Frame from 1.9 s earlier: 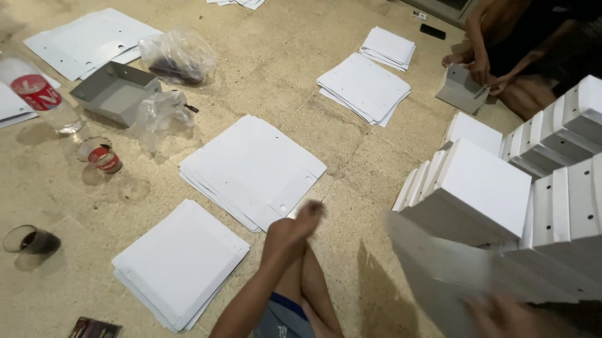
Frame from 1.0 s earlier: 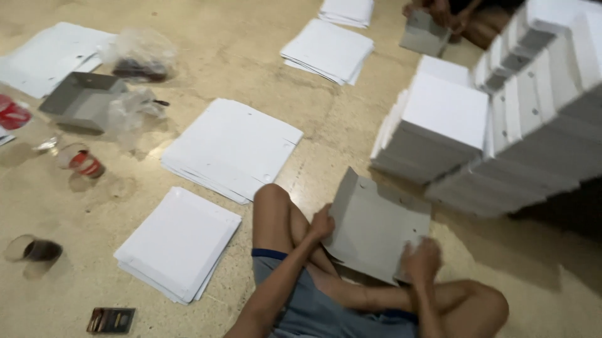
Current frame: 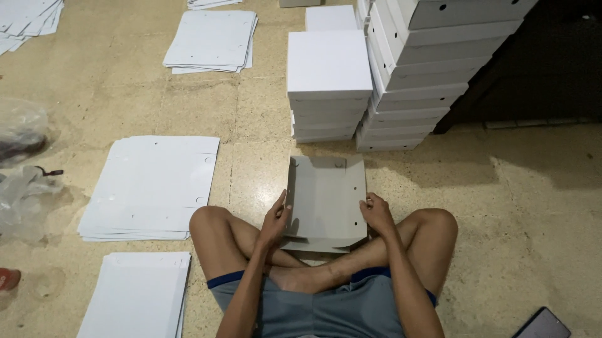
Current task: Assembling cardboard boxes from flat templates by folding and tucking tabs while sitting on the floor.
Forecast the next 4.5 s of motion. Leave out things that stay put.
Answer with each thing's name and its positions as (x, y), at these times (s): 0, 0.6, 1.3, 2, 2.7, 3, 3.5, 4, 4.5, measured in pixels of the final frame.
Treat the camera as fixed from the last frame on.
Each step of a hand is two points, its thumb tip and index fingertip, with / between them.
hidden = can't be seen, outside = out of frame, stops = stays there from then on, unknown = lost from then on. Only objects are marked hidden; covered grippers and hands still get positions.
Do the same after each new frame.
grey and white cardboard box template: (325, 203) (308, 201) (317, 199) (306, 187) (292, 188) (291, 185) (290, 186) (298, 187) (297, 187)
left hand: (289, 207)/(284, 191) (292, 216)/(285, 206) (269, 223)/(259, 211) (299, 239)/(300, 230) (326, 233)/(326, 228) (324, 231)/(325, 222) (317, 222)/(314, 224) (329, 213)/(328, 220) (326, 225)/(326, 230)
right hand: (363, 202)/(364, 199) (340, 218)/(351, 218) (337, 234)/(333, 241) (346, 220)/(347, 224) (336, 216)/(333, 228) (338, 216)/(331, 221) (334, 216)/(328, 223) (338, 219)/(337, 217) (332, 220)/(333, 228)

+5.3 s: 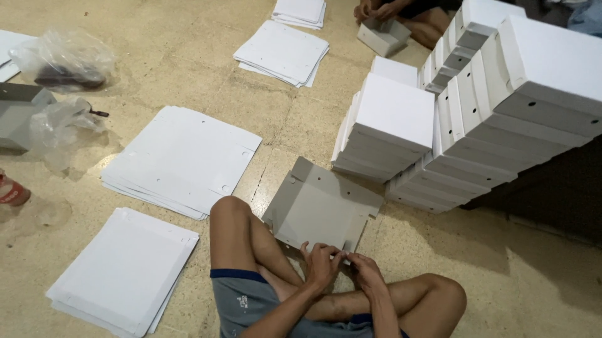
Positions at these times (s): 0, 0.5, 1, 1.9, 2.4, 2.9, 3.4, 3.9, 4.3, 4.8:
grey and white cardboard box template: (323, 211) (324, 209) (323, 210) (323, 212) (329, 223) (334, 232) (332, 231) (328, 232) (325, 229) (320, 226)
left hand: (343, 254)/(340, 255) (343, 257)/(344, 254) (343, 255)/(344, 255) (342, 257)/(341, 259) (347, 271)/(346, 270) (357, 284)/(351, 282) (363, 235)/(363, 229) (378, 236)/(385, 227) (378, 218)/(378, 223) (371, 208)/(370, 212)
right hand: (350, 254)/(342, 255) (351, 252)/(345, 256) (349, 254)/(346, 257) (347, 251)/(343, 257) (371, 240)/(364, 249) (376, 233)/(371, 230) (376, 239)/(372, 232) (372, 243)/(374, 237) (372, 236)/(374, 229) (368, 233)/(370, 226)

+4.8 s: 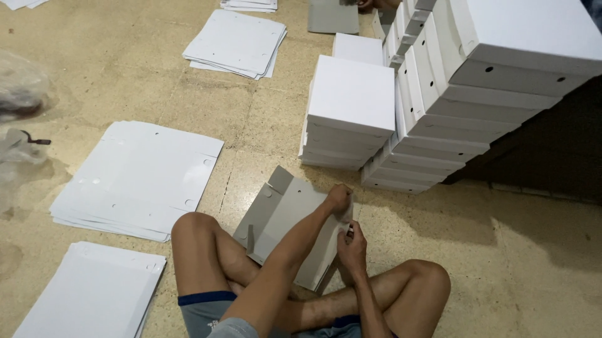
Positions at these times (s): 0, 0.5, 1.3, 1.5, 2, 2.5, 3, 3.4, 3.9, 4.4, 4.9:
grey and white cardboard box template: (296, 227) (292, 228) (294, 232) (296, 232) (295, 234) (296, 238) (297, 236) (301, 235) (310, 235) (306, 236) (312, 221)
left hand: (348, 197)/(348, 202) (349, 206)/(348, 210) (343, 228)/(343, 227) (345, 232)/(345, 232) (344, 231)/(345, 234) (343, 236)/(346, 230) (349, 240)/(348, 227) (348, 243)/(349, 246) (328, 282)/(324, 279) (296, 283)/(296, 282) (289, 260)/(290, 258)
right hand: (342, 230)/(345, 221) (341, 231)/(344, 229) (351, 230)/(345, 235) (354, 231)/(349, 233) (354, 230)/(348, 235) (353, 230)/(347, 236) (352, 226)/(349, 235) (367, 222)/(359, 230) (367, 225)/(379, 222) (356, 225)/(357, 223) (349, 229)/(351, 226)

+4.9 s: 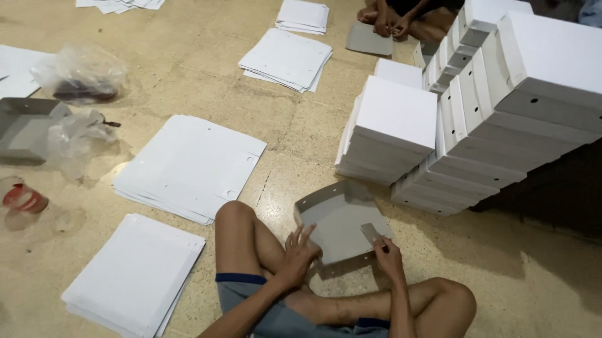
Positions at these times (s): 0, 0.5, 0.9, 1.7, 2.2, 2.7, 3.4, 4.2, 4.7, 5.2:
left hand: (317, 258)/(317, 257) (310, 232)/(305, 213) (304, 230)/(300, 221) (328, 240)/(328, 226) (365, 264)/(364, 263) (355, 254)/(354, 259) (356, 253)/(355, 255) (359, 268)/(361, 260) (360, 264)/(364, 262) (360, 263)/(363, 259)
right hand: (376, 240)/(377, 238) (364, 249)/(364, 251) (366, 254)/(364, 257) (365, 252)/(373, 254) (364, 252)/(371, 256) (369, 258)/(379, 255) (361, 257)/(364, 252) (364, 256)/(366, 255) (364, 257)/(366, 256) (362, 257)/(361, 259)

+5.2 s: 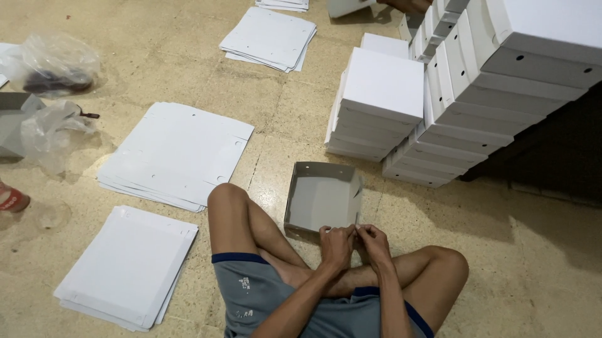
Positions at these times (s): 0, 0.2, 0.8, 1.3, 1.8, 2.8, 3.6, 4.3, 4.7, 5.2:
grey and white cardboard box template: (323, 201) (323, 200) (325, 205) (327, 212) (327, 212) (327, 214) stops
left hand: (353, 232)/(355, 229) (354, 233)/(356, 229) (350, 239)/(349, 241) (355, 245)/(353, 244) (357, 227)/(357, 220) (357, 196)/(361, 189) (359, 201)/(359, 199) (360, 199)/(358, 201) (359, 197)/(358, 198) (357, 195)/(357, 196)
right hand: (354, 227)/(354, 229) (355, 227)/(353, 230) (359, 225)/(353, 236) (370, 213)/(372, 219) (366, 209)/(368, 201) (367, 206)/(366, 205) (368, 200)/(363, 205) (364, 197)/(361, 207) (363, 196)/(361, 206) (359, 194)/(358, 205)

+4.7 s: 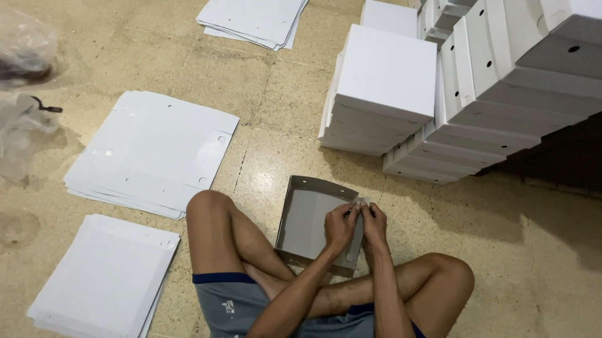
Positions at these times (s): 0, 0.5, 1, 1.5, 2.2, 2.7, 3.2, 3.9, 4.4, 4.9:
left hand: (357, 206)/(356, 205) (356, 204)/(355, 203) (357, 206)/(357, 204) (353, 208)/(357, 203) (356, 211)/(359, 202) (355, 212)/(359, 199) (357, 213)/(359, 204) (356, 205)/(355, 214) (359, 203)/(350, 216) (295, 183)/(284, 164)
right hand: (362, 202)/(359, 212) (358, 202)/(356, 214) (359, 203)/(357, 213) (360, 203)/(357, 212) (359, 204)/(356, 212) (363, 202)/(361, 208) (361, 202)/(357, 208) (374, 199)/(362, 202) (378, 198)/(362, 200) (357, 196)/(367, 185)

